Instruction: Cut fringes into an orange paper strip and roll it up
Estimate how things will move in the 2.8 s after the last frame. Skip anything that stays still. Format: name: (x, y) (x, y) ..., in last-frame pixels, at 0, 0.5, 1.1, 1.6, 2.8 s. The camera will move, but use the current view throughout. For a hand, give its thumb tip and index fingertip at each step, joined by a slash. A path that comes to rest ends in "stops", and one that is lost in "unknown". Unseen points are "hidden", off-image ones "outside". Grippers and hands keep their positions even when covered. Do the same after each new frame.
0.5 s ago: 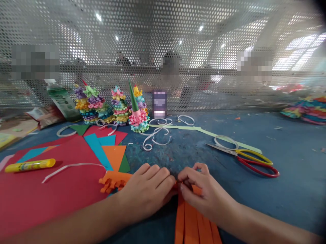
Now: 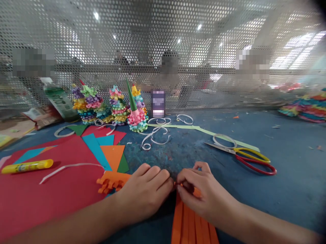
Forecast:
orange fringed paper strip: (179, 202) (180, 203) (178, 201) (178, 202) (173, 181)
left hand: (169, 187)/(169, 184) (169, 189)/(173, 184) (169, 190)/(173, 184) (169, 189)/(171, 184) (160, 174)/(163, 168)
right hand: (182, 186)/(183, 191) (183, 186)/(184, 193) (185, 187)/(184, 192) (186, 187)/(185, 193) (186, 169)/(179, 162)

